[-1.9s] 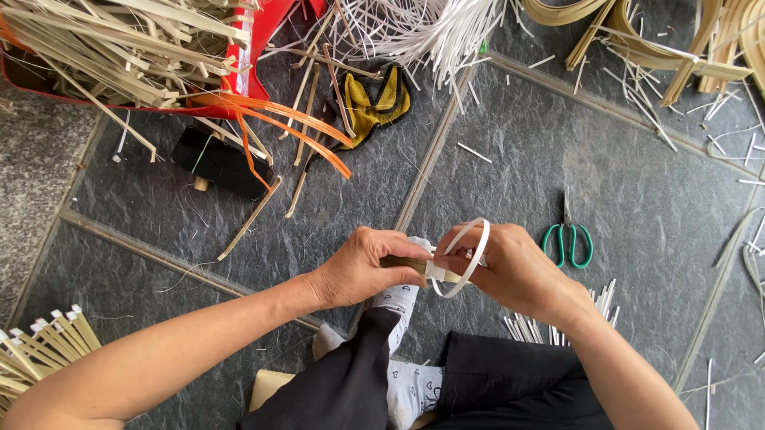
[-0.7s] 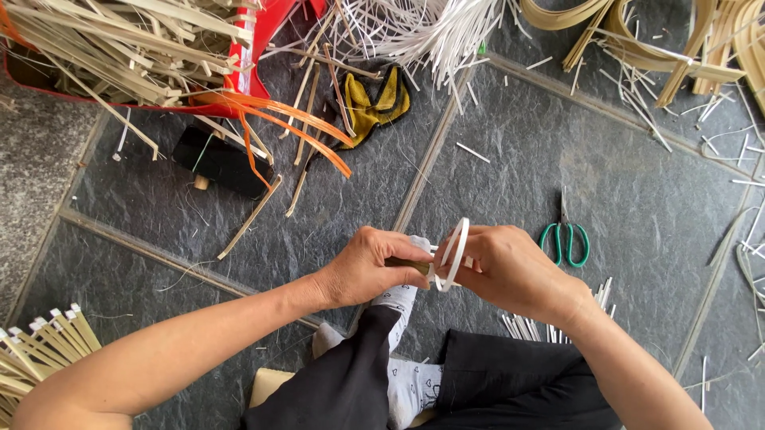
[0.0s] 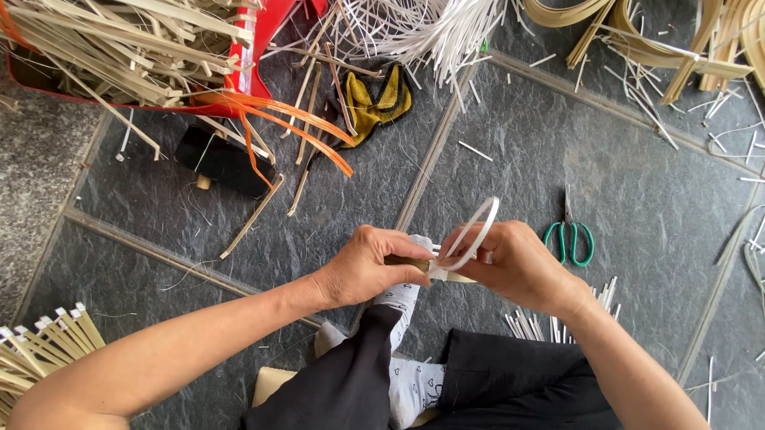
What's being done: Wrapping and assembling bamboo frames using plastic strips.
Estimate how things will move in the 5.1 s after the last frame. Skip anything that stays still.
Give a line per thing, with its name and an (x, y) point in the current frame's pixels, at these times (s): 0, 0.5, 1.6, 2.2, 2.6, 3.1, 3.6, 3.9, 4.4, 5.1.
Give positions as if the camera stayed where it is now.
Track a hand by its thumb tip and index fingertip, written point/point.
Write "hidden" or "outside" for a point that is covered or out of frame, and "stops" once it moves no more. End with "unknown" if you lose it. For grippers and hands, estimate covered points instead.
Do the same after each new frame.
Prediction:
U-shaped bamboo frame with white crossbars: (423, 266) (422, 265) (428, 265) (437, 268) (435, 269) (435, 269) (436, 273) (440, 281) (506, 222) (474, 255)
white plastic strip: (482, 227) (475, 242) (448, 232) (463, 352) (431, 358) (485, 359) (485, 231) (474, 197) (427, 182) (374, 165)
left hand: (422, 282)/(434, 265) (423, 279)/(432, 264) (421, 281)/(431, 262) (420, 281)/(430, 262) (419, 283)/(427, 261) (419, 282)/(430, 261) (426, 286)/(427, 279) (428, 286)/(420, 284) (430, 320)/(429, 316) (416, 284)/(418, 279)
right hand: (449, 267)/(440, 257) (448, 268)/(440, 260) (446, 281)/(444, 259) (456, 341)/(452, 328) (438, 307)/(432, 296) (429, 306)/(433, 304) (454, 247)/(450, 249) (440, 254)/(437, 256) (447, 311)/(453, 307) (447, 305)/(453, 296)

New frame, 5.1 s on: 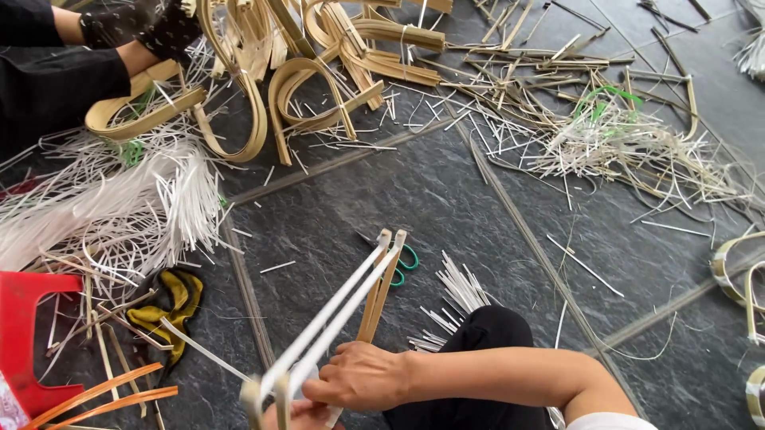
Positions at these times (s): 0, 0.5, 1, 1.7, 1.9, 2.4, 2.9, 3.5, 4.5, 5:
U-shaped bamboo frame with white crossbars: (335, 334) (304, 350) (309, 375) (244, 395) (250, 401) outside outside outside (302, 307) (317, 343)
green-handled scissors: (394, 258) (394, 258) (394, 258) (380, 274) (382, 327) (355, 395) (346, 393) (366, 326) (349, 292) (349, 292)
white plastic strip: (203, 351) (320, 359) (365, 321) (311, 363) (312, 369) (301, 398) (295, 408) (281, 415) (319, 346) (310, 364)
left hand: (324, 398)/(329, 388) (304, 395)/(310, 401) (289, 387)/(303, 381) outside outside outside outside outside (288, 373)/(303, 373) (288, 386)/(306, 383)
right hand: (329, 402)/(326, 390) (345, 398)/(339, 388) (425, 257)/(421, 261) (384, 285)/(386, 277) (371, 331)/(375, 343) (351, 373)/(342, 405) (339, 370)/(335, 402) (353, 321)/(356, 332) (352, 282)/(342, 267) (326, 353)/(320, 345)

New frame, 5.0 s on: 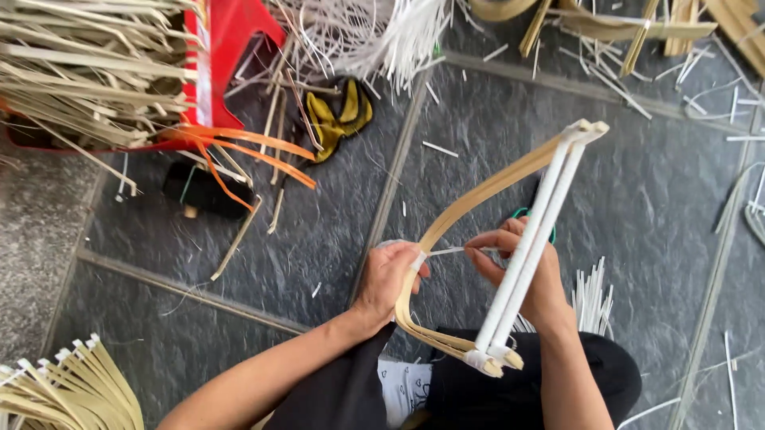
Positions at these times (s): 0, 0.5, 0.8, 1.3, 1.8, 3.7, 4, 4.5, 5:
U-shaped bamboo frame with white crossbars: (460, 239) (452, 246) (446, 242) (450, 242) (448, 240) (391, 192) (401, 196) (394, 255) (384, 240)
white plastic strip: (452, 251) (455, 257) (455, 254) (459, 255) (462, 252) (400, 323) (381, 335) (423, 273) (461, 271)
left hand: (415, 249)/(428, 259) (423, 254)/(437, 266) (425, 250)/(436, 267) (425, 249)/(435, 266) (423, 246)/(433, 263) (389, 225)/(406, 232) (389, 223)/(407, 230) (401, 245)/(417, 257) (404, 249)/(423, 262)
right hand: (471, 255)/(473, 245) (448, 257)/(448, 247) (447, 256)/(448, 246) (442, 257)/(443, 248) (438, 249)/(444, 241) unknown

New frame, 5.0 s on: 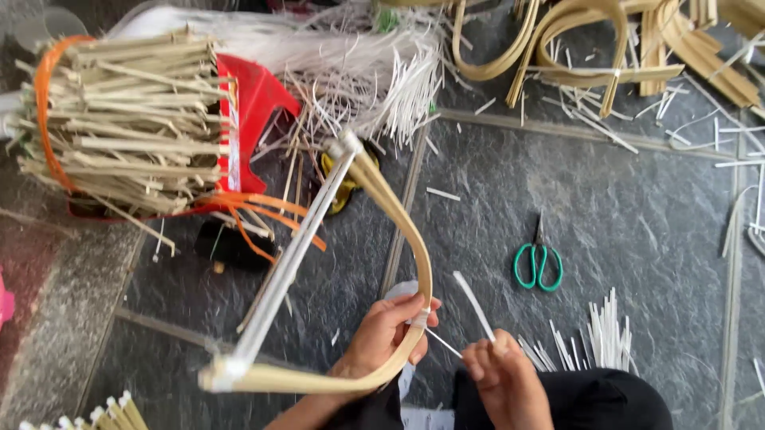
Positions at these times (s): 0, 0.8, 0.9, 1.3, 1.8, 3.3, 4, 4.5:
U-shaped bamboo frame with white crossbars: (394, 287) (334, 219) (328, 218) (351, 218) (371, 236) (399, 222) (361, 204) (410, 216)
green-handled scissors: (538, 257) (525, 245) (522, 242) (502, 253) (427, 308) (588, 243) stops
white plastic strip: (473, 311) (419, 248) (416, 254) (438, 244) (442, 249) (439, 239) (504, 212) (563, 217)
left hand: (415, 294)/(435, 306) (366, 208)/(375, 195) (364, 212)/(374, 196) (391, 208)/(400, 191) (415, 216)/(422, 194) (391, 248)/(375, 189) (323, 238)/(335, 240) (380, 265)/(387, 251)
right hand: (502, 338)/(506, 359) (523, 256)/(544, 242) (520, 251)/(538, 239) (496, 259)/(494, 255) (433, 301)/(408, 309) (474, 270)/(479, 256) (512, 249)/(518, 253) outside

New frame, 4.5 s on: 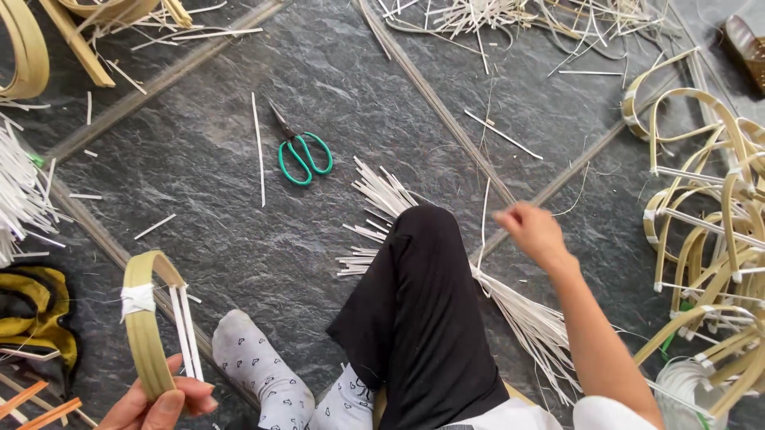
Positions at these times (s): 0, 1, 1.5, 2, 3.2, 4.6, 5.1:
U-shaped bamboo frame with white crossbars: (146, 317) (161, 346) (196, 355) (143, 375) (227, 343) (247, 336) (248, 337)
long white plastic strip: hidden hidden hidden (315, 256) (275, 248) (316, 209) (320, 214)
left hand: (168, 388)/(170, 362) (188, 409)/(193, 375) (226, 412)/(233, 378) (192, 416)/(192, 384) (239, 406)/(233, 367) (277, 382)/(268, 363) (284, 381)/(277, 358)
right hand: (495, 216)/(506, 219) (407, 206)/(416, 201) (393, 171)/(401, 172) (306, 263)/(299, 257) (250, 363)/(235, 339) (266, 388)/(246, 377) (266, 404)/(260, 396)

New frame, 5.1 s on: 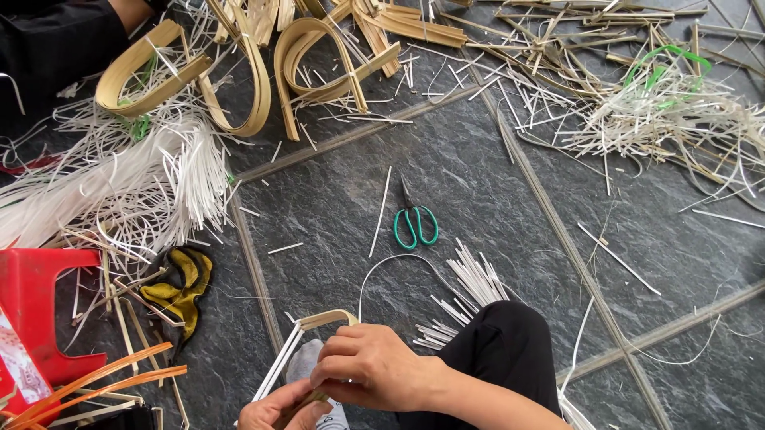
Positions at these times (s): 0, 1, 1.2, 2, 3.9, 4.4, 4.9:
U-shaped bamboo frame with white crossbars: (313, 340) (266, 351) (267, 348) (273, 336) hidden hidden (286, 354)
long white plastic strip: (400, 256) (352, 273) (354, 271) (367, 260) hidden (412, 253) (355, 251)
left hand: (322, 400)/(320, 377) (239, 411)/(240, 382) unknown
right hand: (322, 395)/(321, 385) (369, 255)/(365, 248) (391, 196)/(390, 181) (439, 137)/(442, 136) (283, 362)/(278, 363) (354, 362)/(342, 358) (332, 336)/(323, 324)

